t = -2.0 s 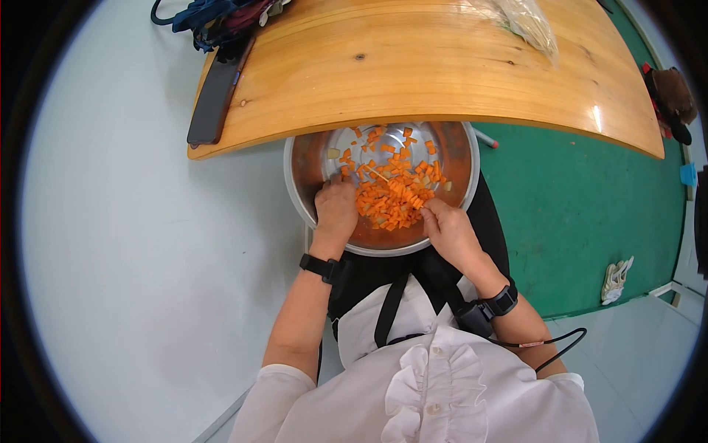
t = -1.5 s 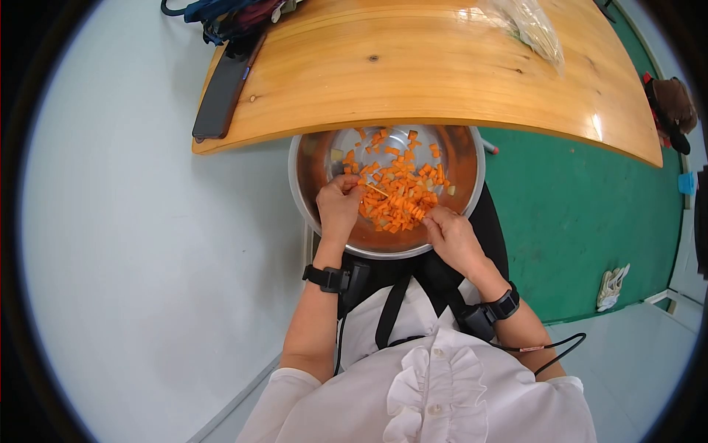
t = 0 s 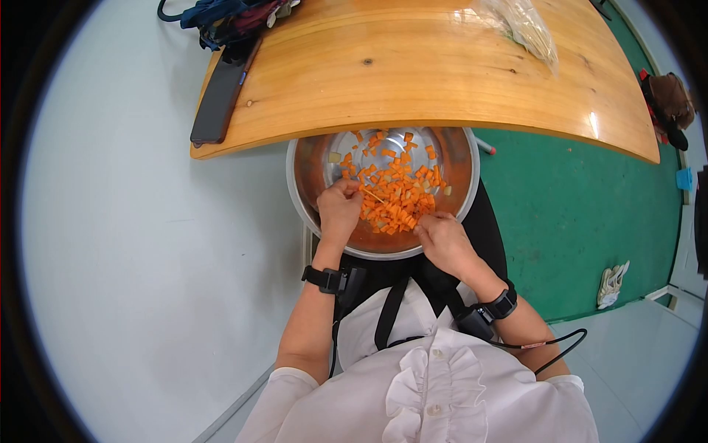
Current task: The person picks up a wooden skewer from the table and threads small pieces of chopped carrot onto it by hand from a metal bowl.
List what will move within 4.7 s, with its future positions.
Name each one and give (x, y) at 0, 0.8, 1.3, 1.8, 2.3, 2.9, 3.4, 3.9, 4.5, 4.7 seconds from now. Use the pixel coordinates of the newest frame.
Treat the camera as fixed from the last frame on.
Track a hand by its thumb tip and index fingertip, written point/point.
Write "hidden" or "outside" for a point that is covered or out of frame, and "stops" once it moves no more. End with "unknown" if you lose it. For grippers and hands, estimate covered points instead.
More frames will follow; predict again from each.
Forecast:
wooden skewer with carrot pieces: (396, 212) (400, 210) (398, 208) (399, 208) (402, 202) (416, 179) (414, 177) (399, 189) stops
left hand: (357, 192)/(356, 185) (359, 193)/(358, 185) (359, 194)/(359, 185) (363, 196)/(365, 186) (375, 202)/(378, 191) (373, 144)/(369, 135) (366, 145)/(360, 143) (359, 170)/(356, 167) stops
right hand: (420, 227)/(425, 230) (425, 223)/(428, 227) (423, 223)/(424, 224) (425, 223)/(428, 223) (423, 220)/(426, 220) (437, 204)/(438, 212) (432, 209)/(436, 212) (426, 211)/(429, 213) stops

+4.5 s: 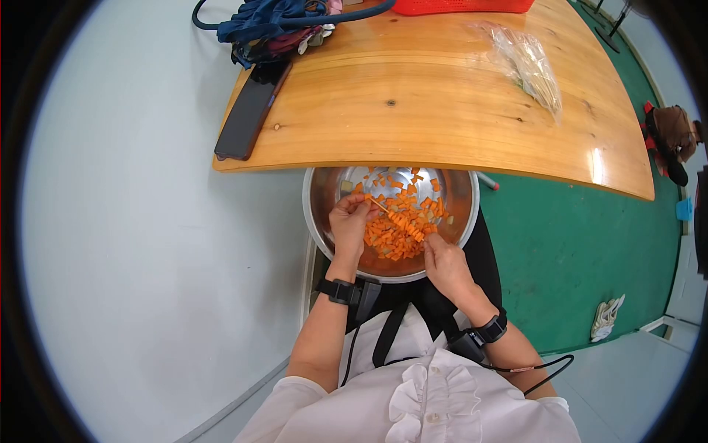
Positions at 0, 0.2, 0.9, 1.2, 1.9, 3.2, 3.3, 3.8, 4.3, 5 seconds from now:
wooden skewer with carrot pieces: (403, 223) (403, 223) (403, 226) (402, 225) (403, 226) (413, 215) (418, 212) (422, 208) stops
left hand: (367, 200)/(366, 196) (366, 201)/(365, 196) (363, 205)/(365, 201) (362, 196)/(367, 198) (363, 198)/(369, 202) (365, 207)/(364, 199) (355, 209)/(351, 193) (381, 235)/(386, 219) (383, 224)/(388, 213) (387, 231)/(388, 222)
right hand: (427, 246)/(430, 247) (427, 245)/(429, 248) (428, 245)/(430, 248) (427, 245)/(430, 246) (427, 247)/(428, 249) (434, 237)/(433, 244) (437, 233)/(434, 241) (441, 231)/(436, 236) unknown

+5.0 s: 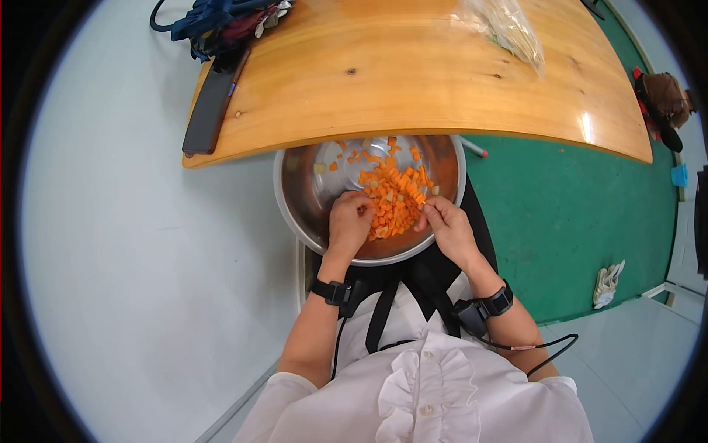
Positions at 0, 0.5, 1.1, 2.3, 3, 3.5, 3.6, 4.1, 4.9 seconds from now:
wooden skewer with carrot pieces: (407, 185) (386, 206) (387, 205) (384, 205) (383, 209) (384, 206) (394, 192) (413, 178) (389, 207)
left hand: (368, 209)/(369, 199) (346, 191)/(347, 183) (345, 191)/(347, 182) (339, 181)/(351, 180) (358, 191)/(368, 188) (352, 192)/(364, 189) (358, 194)/(365, 189) (392, 207)/(396, 198) (347, 192)/(345, 183)
right hand: (425, 207)/(421, 213) (416, 221)/(419, 221) (417, 220)/(420, 221) (412, 220)/(416, 219) (410, 225)/(410, 227) (412, 220)/(416, 222) (418, 213)/(419, 218) (431, 201)/(425, 208) (418, 221)/(422, 223)

